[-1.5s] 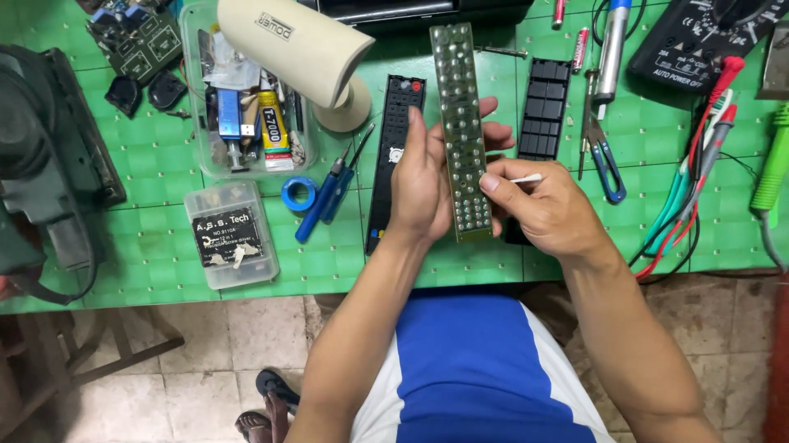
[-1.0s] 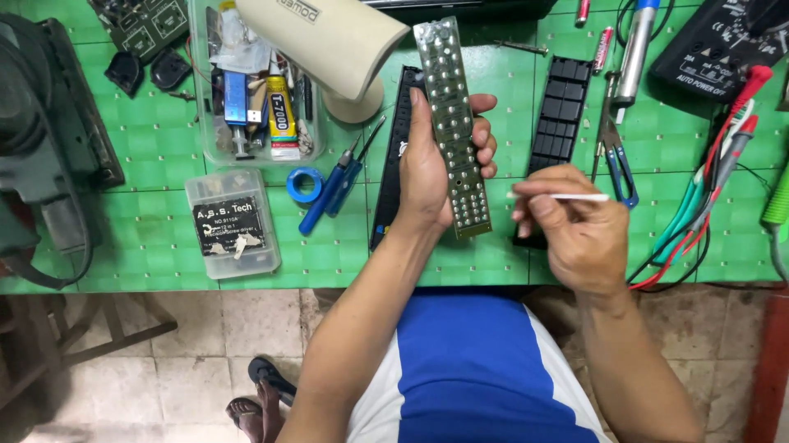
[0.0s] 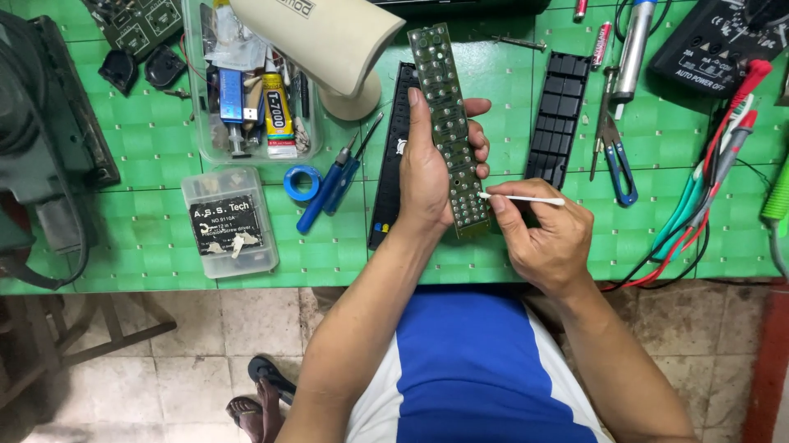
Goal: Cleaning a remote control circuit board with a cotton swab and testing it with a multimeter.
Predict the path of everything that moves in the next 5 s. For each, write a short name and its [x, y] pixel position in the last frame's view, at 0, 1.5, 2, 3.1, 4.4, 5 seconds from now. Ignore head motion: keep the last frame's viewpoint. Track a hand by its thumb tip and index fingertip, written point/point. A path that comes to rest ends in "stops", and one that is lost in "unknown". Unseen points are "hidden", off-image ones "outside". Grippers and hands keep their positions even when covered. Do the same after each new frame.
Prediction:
white cotton swab: [521, 198] [519, 204] [505, 207] [496, 210] [492, 220] [494, 224]
right hand: [497, 191]/[491, 189] [495, 196]/[488, 195] [482, 197]/[477, 195] [471, 198]/[467, 197] [467, 210]/[462, 208] [468, 217]/[467, 211]

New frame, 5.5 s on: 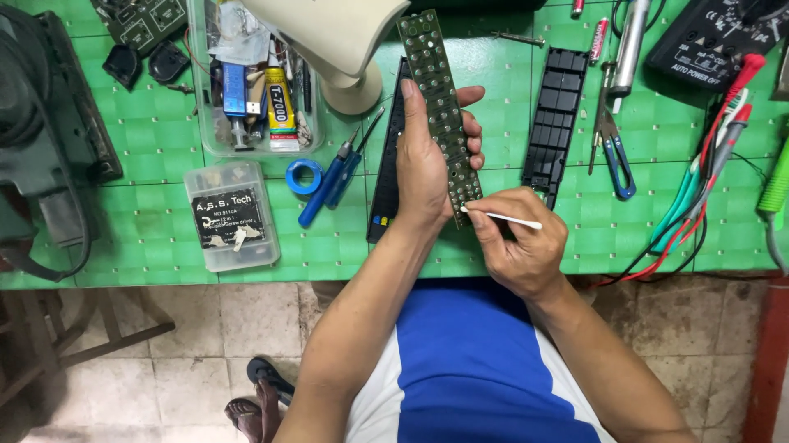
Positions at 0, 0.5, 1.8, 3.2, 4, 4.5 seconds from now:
white cotton swab: [501, 217] [492, 221] [510, 199] [523, 200] [520, 204] [513, 213]
right hand: [476, 209]/[474, 204] [470, 213]/[467, 208] [485, 191]/[480, 189] [495, 193]/[492, 193] [492, 196]/[492, 195] [485, 206]/[484, 205]

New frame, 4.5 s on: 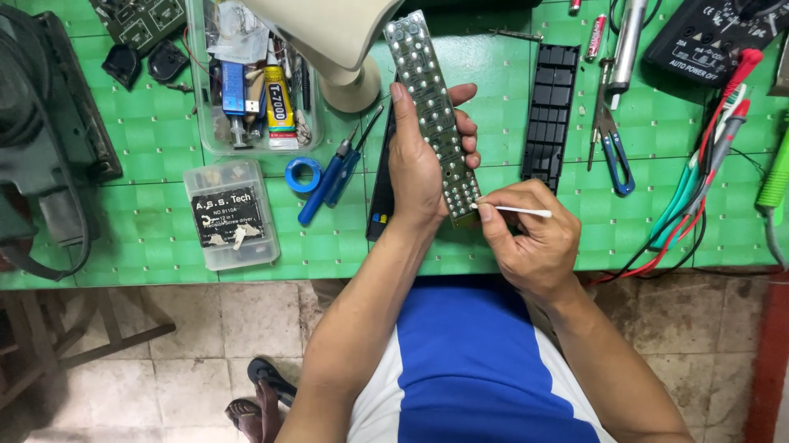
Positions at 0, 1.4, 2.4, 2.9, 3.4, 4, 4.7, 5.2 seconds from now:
green remote control circuit board: [434, 118] [437, 117] [453, 146] [456, 154] [483, 144] [483, 144] [484, 130] [470, 112]
white cotton swab: [512, 209] [516, 207] [568, 130] stops
black ribbed remote back cover: [547, 132] [547, 132] [585, 96] [592, 113] stops
left hand: [392, 89]/[472, 90] [397, 86]/[474, 89] [421, 104]/[498, 124] [431, 111]/[494, 133] [474, 132]/[478, 123] [464, 130]/[480, 112] [466, 114]/[491, 101] [449, 96]/[478, 77]
right hand: [484, 203]/[483, 201] [491, 198]/[489, 199] [543, 167]/[563, 178] [545, 172]/[568, 180] [506, 203]/[495, 189] [504, 201]/[494, 187] [501, 186]/[493, 175] [481, 213]/[481, 195]

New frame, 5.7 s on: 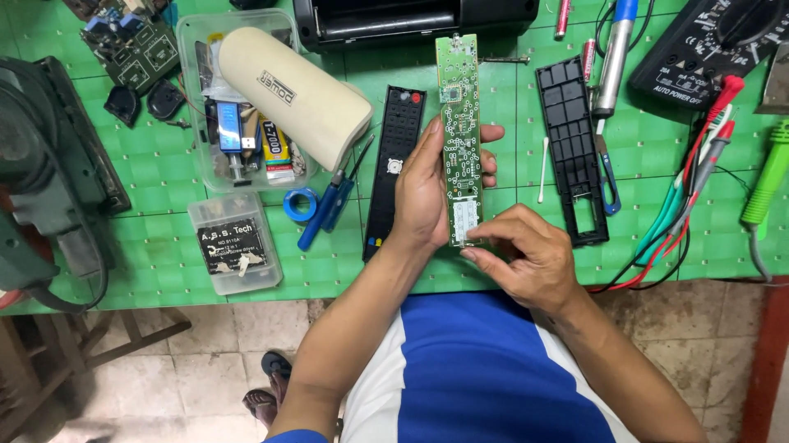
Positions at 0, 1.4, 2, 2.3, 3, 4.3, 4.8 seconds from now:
green remote control circuit board: [461, 140] [460, 141] [464, 148] [466, 156] [459, 173] [457, 184] [454, 183]
left hand: [439, 129]/[469, 108] [437, 129]/[467, 110] [440, 137]/[473, 120] [444, 144]/[476, 127] [438, 157]/[468, 144] [439, 164]/[468, 152] [435, 166]/[467, 151]
right hand: [463, 246]/[466, 231] [487, 243]/[486, 248] [500, 239]/[506, 236] [524, 192]/[526, 191] [524, 186]/[515, 178] [695, 198]/[701, 188] [687, 168]/[697, 177]

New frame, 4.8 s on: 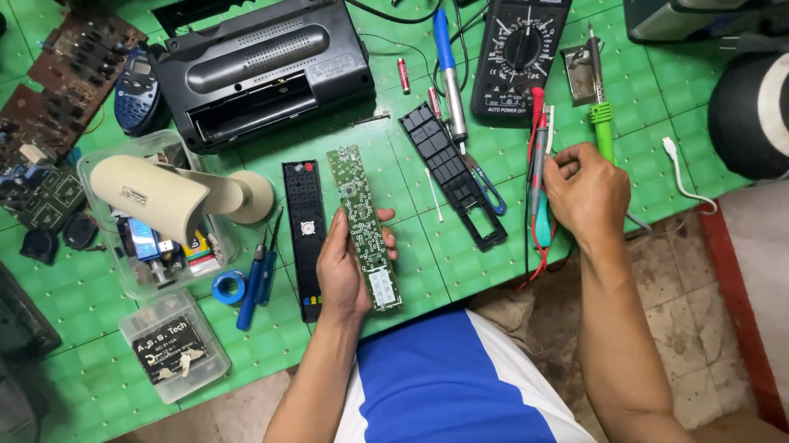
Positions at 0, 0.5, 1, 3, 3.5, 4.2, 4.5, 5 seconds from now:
green remote control circuit board: [364, 228] [364, 227] [363, 229] [362, 231] [370, 233] [369, 248] stops
white and teal toothbrush: [546, 175] [575, 128] [620, 107] outside [482, 195] [432, 207] [435, 192] [426, 193]
left hand: [341, 218]/[366, 198] [343, 214]/[368, 209] [342, 215]/[367, 210] [342, 217]/[369, 208] [351, 220]/[373, 209] [351, 232]/[374, 220] stops
right hand: [549, 161]/[561, 165] [574, 133]/[578, 143] [631, 98]/[630, 106] outside/[532, 11] [477, 199]/[455, 184] [429, 213]/[419, 201] [433, 203]/[417, 190] [423, 203]/[410, 192]

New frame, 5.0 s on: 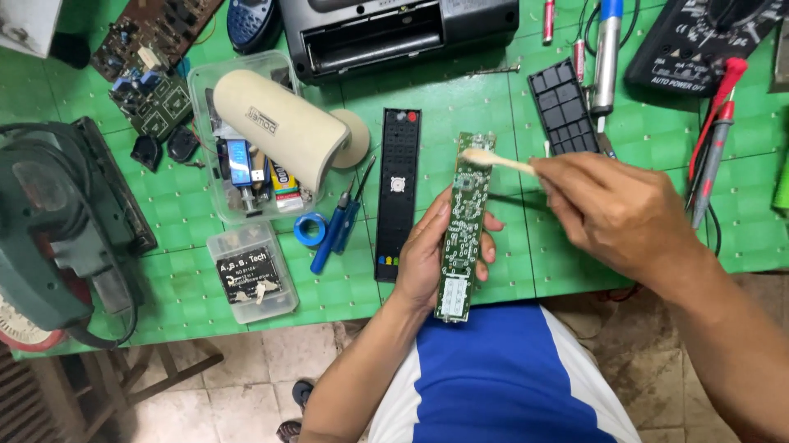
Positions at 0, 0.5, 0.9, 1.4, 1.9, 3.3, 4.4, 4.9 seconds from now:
green remote control circuit board: [465, 228] [466, 237] [467, 237] [471, 237] [464, 243] [474, 241] [460, 240] [463, 221]
white and teal toothbrush: [555, 175] [580, 164] [570, 167] [573, 176] [593, 148] [594, 162] [592, 170] [568, 205]
left hand: [451, 207]/[476, 185] [450, 213]/[473, 189] [454, 215]/[475, 187] [456, 220]/[472, 185] [447, 218]/[476, 202] [460, 223]/[482, 192] [447, 215]/[473, 199] [445, 201]/[458, 172]
right hand: [545, 185]/[534, 169] [559, 169]/[561, 153] [563, 168]/[555, 151] [564, 173]/[557, 160] [582, 154]/[579, 137] [588, 173]/[580, 154] [577, 173]/[576, 157] [557, 205]/[549, 195]

